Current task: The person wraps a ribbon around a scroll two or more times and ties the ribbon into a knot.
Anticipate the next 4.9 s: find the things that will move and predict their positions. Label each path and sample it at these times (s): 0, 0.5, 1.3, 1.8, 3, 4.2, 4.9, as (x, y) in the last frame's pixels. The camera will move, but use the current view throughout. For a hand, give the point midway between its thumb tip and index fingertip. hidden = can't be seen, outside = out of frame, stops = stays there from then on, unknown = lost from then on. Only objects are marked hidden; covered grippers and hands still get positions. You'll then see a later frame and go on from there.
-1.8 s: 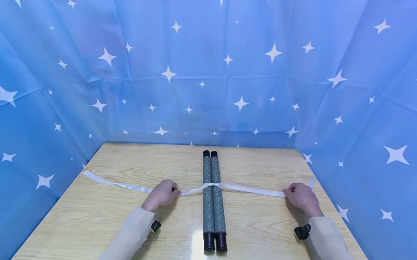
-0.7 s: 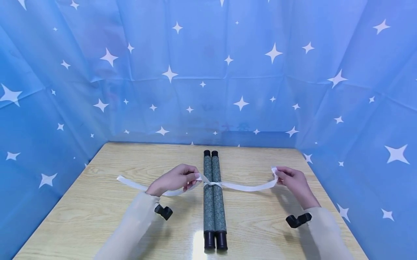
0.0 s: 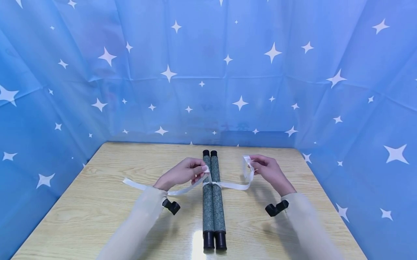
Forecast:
left hand: (211, 172) (219, 170) (216, 170) (218, 169) (205, 177) (201, 178) (216, 184)
right hand: (255, 160) (232, 154) (226, 166) (217, 171) (218, 170) (222, 169) (222, 169)

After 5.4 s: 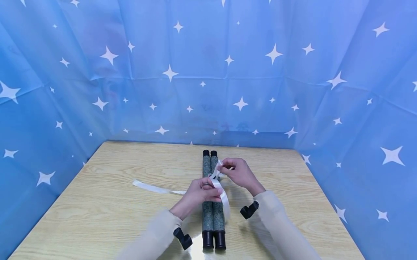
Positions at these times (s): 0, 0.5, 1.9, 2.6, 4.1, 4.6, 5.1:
left hand: (226, 191) (217, 193) (213, 165) (205, 166) (186, 180) (186, 183) (197, 172)
right hand: (222, 169) (221, 169) (221, 174) (229, 214) (275, 215) (277, 211) (262, 189)

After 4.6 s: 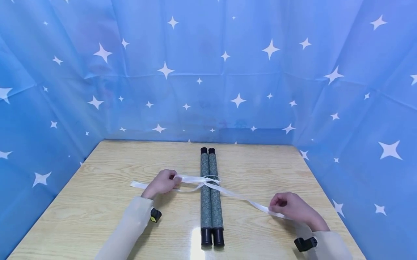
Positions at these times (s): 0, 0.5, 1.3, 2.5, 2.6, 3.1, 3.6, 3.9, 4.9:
white satin ribbon: (207, 181) (207, 182) (215, 185) (215, 180) (215, 180) (213, 178) stops
left hand: (184, 182) (194, 170) (219, 187) (218, 175) (218, 175) (218, 176) (207, 168) (206, 173) (198, 178)
right hand: (275, 208) (260, 186) (225, 176) (220, 178) (220, 179) (220, 176) (222, 177) (222, 177) (239, 174)

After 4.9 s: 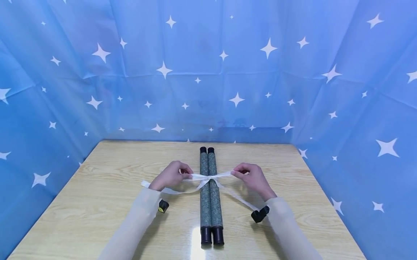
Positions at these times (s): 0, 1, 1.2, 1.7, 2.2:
right hand: (238, 173) (254, 176) stops

